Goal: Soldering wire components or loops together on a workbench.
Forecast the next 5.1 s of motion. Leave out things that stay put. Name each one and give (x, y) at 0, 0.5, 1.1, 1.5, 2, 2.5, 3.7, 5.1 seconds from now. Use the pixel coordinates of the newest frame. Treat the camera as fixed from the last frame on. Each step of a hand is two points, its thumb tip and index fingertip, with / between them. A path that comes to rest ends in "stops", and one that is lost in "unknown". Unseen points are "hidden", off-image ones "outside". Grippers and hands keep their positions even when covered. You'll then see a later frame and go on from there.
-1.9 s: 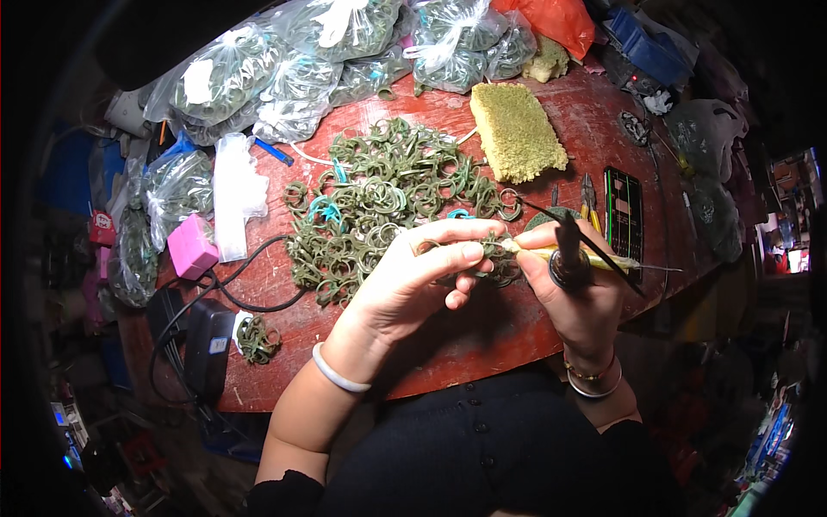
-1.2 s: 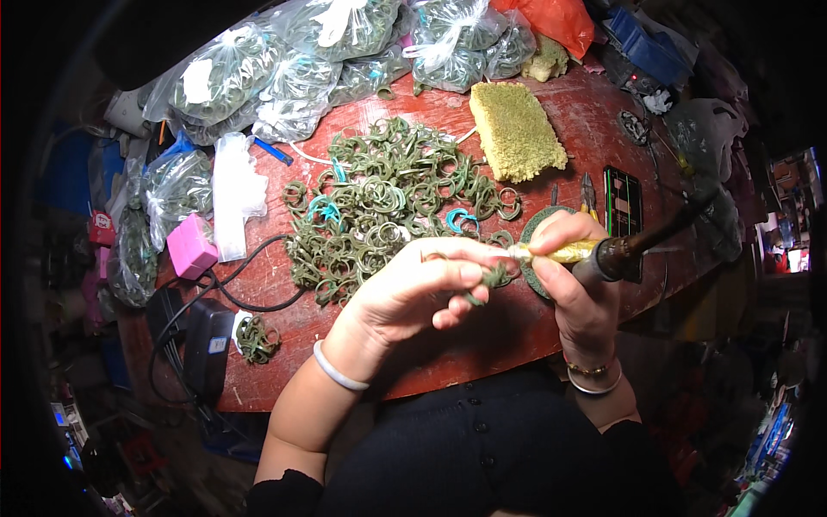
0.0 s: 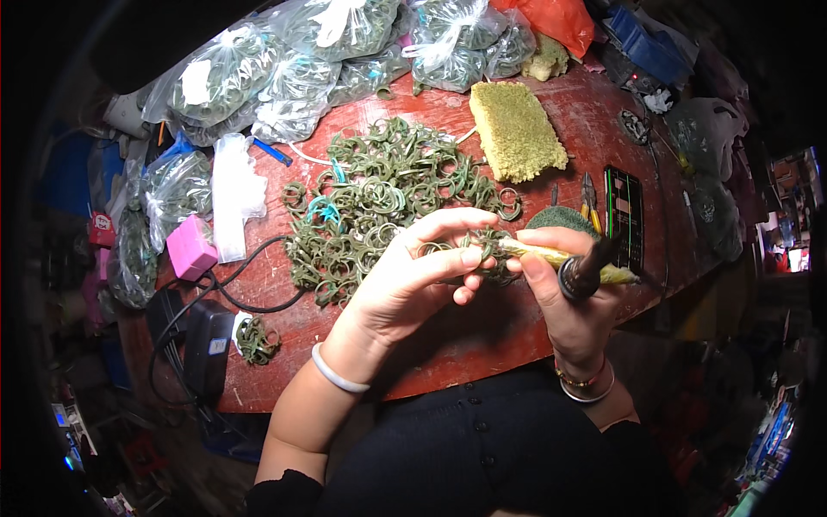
soldering iron: (580, 277) (587, 260) (598, 242) (601, 236) (602, 239) (588, 248) (584, 262) (563, 227)
yellow-handled scalpel: (569, 262) (567, 249) (574, 242) (578, 240) (580, 240) (571, 247) (568, 254) (593, 246)
bunch of green wax rings: (465, 249) (454, 247) (454, 244) (455, 244) (454, 253) (451, 252) (456, 252) (440, 251)
left hand: (474, 256)/(488, 217) (481, 250)/(486, 214) (478, 246)/(487, 215) (474, 249)/(486, 215) (457, 240)/(482, 215) (445, 227)/(479, 214) (463, 229)/(479, 214) (438, 221)/(468, 204)
right hand: (520, 266)/(527, 242) (522, 250)/(527, 228) (534, 241)/(535, 228) (540, 239)/(539, 225) (542, 238)/(550, 218) (528, 246)/(536, 223) (526, 257)/(531, 238) (550, 251)/(572, 224)

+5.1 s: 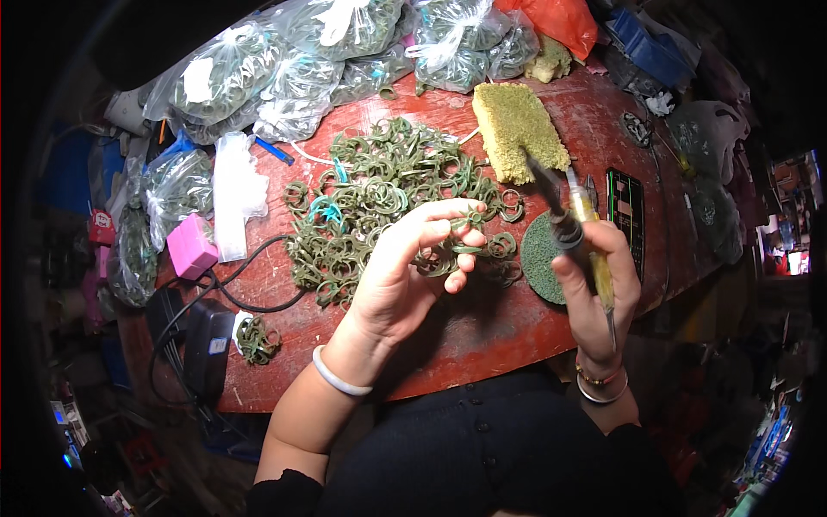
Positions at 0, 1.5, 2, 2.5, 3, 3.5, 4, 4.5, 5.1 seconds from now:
soldering iron: (565, 229) (534, 255) (537, 254) (535, 256) (534, 257) (556, 234) (476, 171) (470, 181) (505, 170)
yellow-handled scalpel: (594, 248) (574, 265) (577, 265) (575, 265) (574, 265) (590, 257) (525, 196) (524, 205) (551, 202)
bunch of green wax rings: (442, 252) (433, 249) (434, 248) (439, 249) (438, 249) (426, 242) (428, 247) (432, 249) (448, 234)
left hand: (441, 222)/(471, 205) (432, 210)/(465, 200) (436, 209)/(465, 200) (445, 217)/(466, 204) (444, 217)/(463, 203) (415, 208)/(446, 198) (416, 207)/(439, 204) (432, 219)/(452, 212) (422, 202)/(480, 187)
right hand: (552, 253)/(573, 225) (535, 273)/(554, 262) (537, 275)/(556, 263) (535, 275)/(554, 264) (534, 276)/(553, 264) (546, 259)/(565, 248) (502, 210)/(508, 188) (493, 217)/(503, 197) (519, 209)/(531, 193)

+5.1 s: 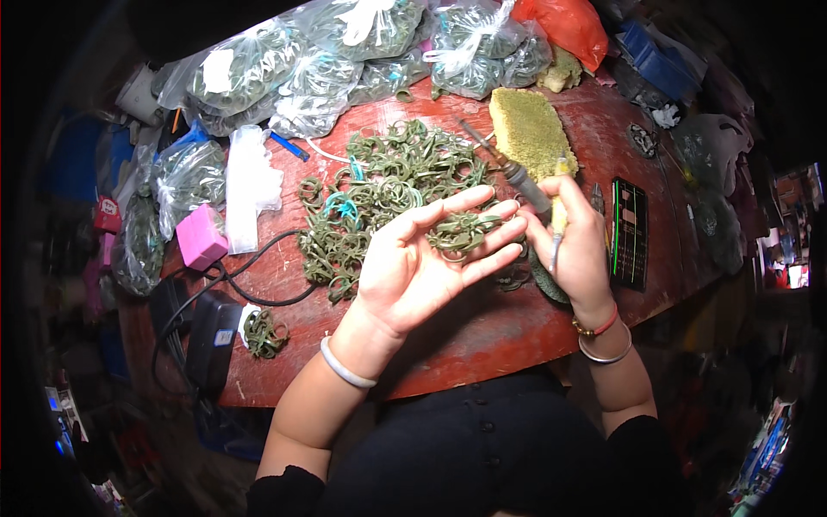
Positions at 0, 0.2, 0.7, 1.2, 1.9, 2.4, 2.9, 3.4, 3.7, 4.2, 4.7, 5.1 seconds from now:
soldering iron: (516, 174) (537, 175) (605, 211) (605, 215) (596, 215) (592, 213) (592, 212) (596, 223) stops
yellow-handled scalpel: (560, 207) (578, 218) (619, 255) (624, 264) (616, 264) (614, 265) (613, 264) (616, 272) (613, 273) stops
bunch of green wax rings: (460, 234) (462, 230) (306, 309) (262, 371) (255, 369) (263, 372) (250, 359) (257, 348) (250, 353) (251, 354) (250, 346) (250, 346)
left hand: (436, 201)/(492, 190) (433, 199)/(485, 191) (343, 288)/(343, 277) (279, 353)/(254, 346) (261, 361)/(243, 344) (269, 353)/(252, 333) (269, 340)/(242, 332) (269, 328)/(256, 325) (255, 328)/(247, 329) (258, 331)/(247, 330) (241, 339)/(230, 329) (242, 340)/(233, 329)
right hand: (528, 213)/(540, 197) (536, 210)/(551, 198) (598, 252)/(602, 240) (596, 249)/(601, 236) (588, 251)/(591, 241) (585, 251)/(587, 241) (582, 251)/(585, 242) (586, 256)/(589, 251) stops

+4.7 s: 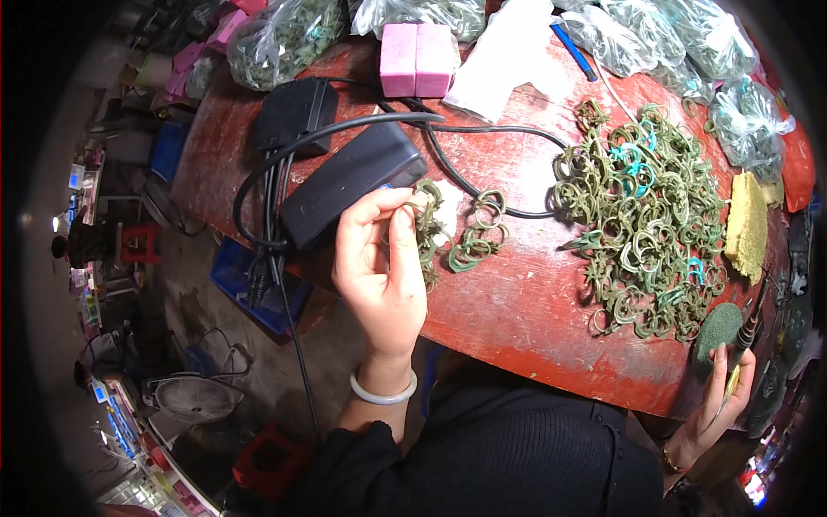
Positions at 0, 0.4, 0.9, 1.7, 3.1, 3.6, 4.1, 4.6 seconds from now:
soldering iron: (746, 335) (746, 333) (743, 349) (739, 330) (751, 388) (734, 378) (754, 378) (748, 385)
left hand: (403, 213)/(396, 192) (405, 216)/(404, 196) (437, 197)/(445, 176) (641, 258)/(643, 250) (703, 332)/(719, 310) (694, 336)/(710, 310) (698, 338)/(714, 312) (706, 336)/(720, 309)
right hand: (725, 352)/(728, 349) (724, 354)/(728, 349) (721, 367)/(730, 365) (729, 353)/(737, 352) stops

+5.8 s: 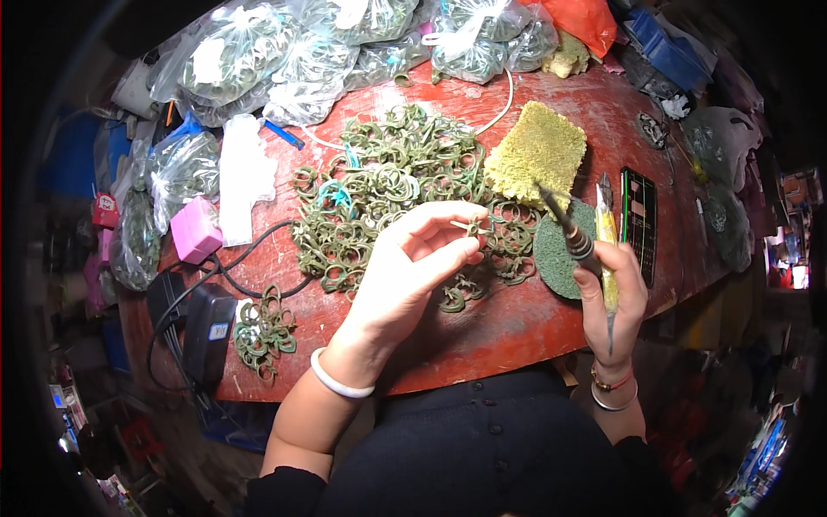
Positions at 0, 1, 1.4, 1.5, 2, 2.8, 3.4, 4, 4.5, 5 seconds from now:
soldering iron: (579, 244) (544, 259) (549, 256) (556, 254) (566, 246) (546, 270) stops
yellow-handled scalpel: (607, 258) (588, 268) (590, 268) (594, 266) (602, 269) (591, 270) stops
left hand: (475, 247)/(478, 214) (474, 252)/(475, 218) (476, 251)/(476, 215) (474, 250)/(478, 212) (453, 240)/(478, 210) (465, 247)/(483, 222) (473, 247)/(487, 224) stops
right hand: (573, 267)/(591, 251) (551, 278)/(569, 266) (555, 275)/(572, 264) (560, 273)/(576, 263) (572, 267)/(588, 256) (546, 289)/(570, 273) stops

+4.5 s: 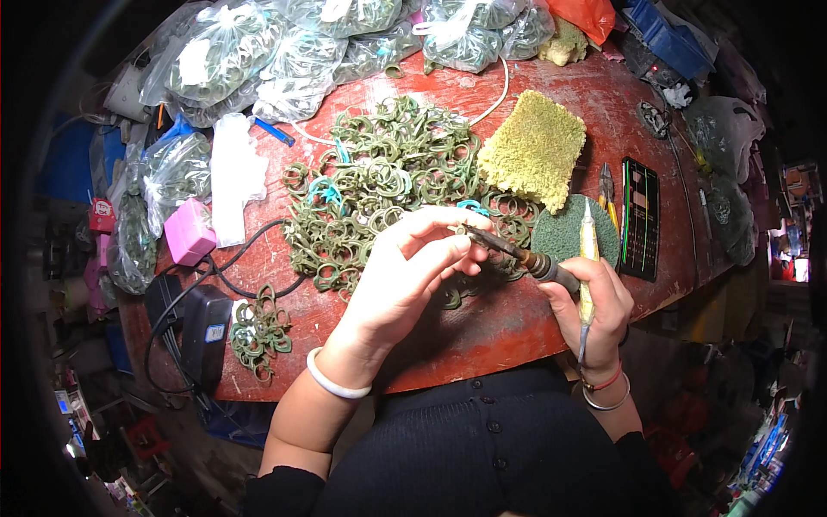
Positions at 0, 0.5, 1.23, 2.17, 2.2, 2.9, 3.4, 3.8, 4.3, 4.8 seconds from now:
soldering iron: (540, 266) (541, 266) (492, 198) (657, 278) (654, 278) (625, 275) (584, 299) (599, 308) (620, 299) (545, 261)
yellow-handled scalpel: (588, 265) (589, 265) (547, 219) (607, 263) (604, 263) (574, 268) (579, 281) (576, 281) (580, 274) (578, 272)
green wax ring: (461, 231) (462, 232) (450, 274) hidden hidden hidden hidden hidden hidden hidden
left hand: (466, 239)/(483, 219) (468, 241)/(484, 222) (465, 236)/(468, 247) (487, 259)/(490, 235) (488, 261)/(491, 233) (487, 268)/(492, 232) (489, 264)/(494, 233) (491, 266)/(492, 231) (491, 264)/(486, 229) (487, 266)/(492, 235)
right hand: (541, 284)/(566, 268) (541, 284)/(566, 268) (515, 241)/(530, 211) (586, 277)/(572, 227) (586, 281)/(566, 229) (554, 275)/(546, 248) (540, 270)/(543, 244) (534, 282)/(539, 258) (556, 276)/(557, 250) (524, 269)/(536, 232)

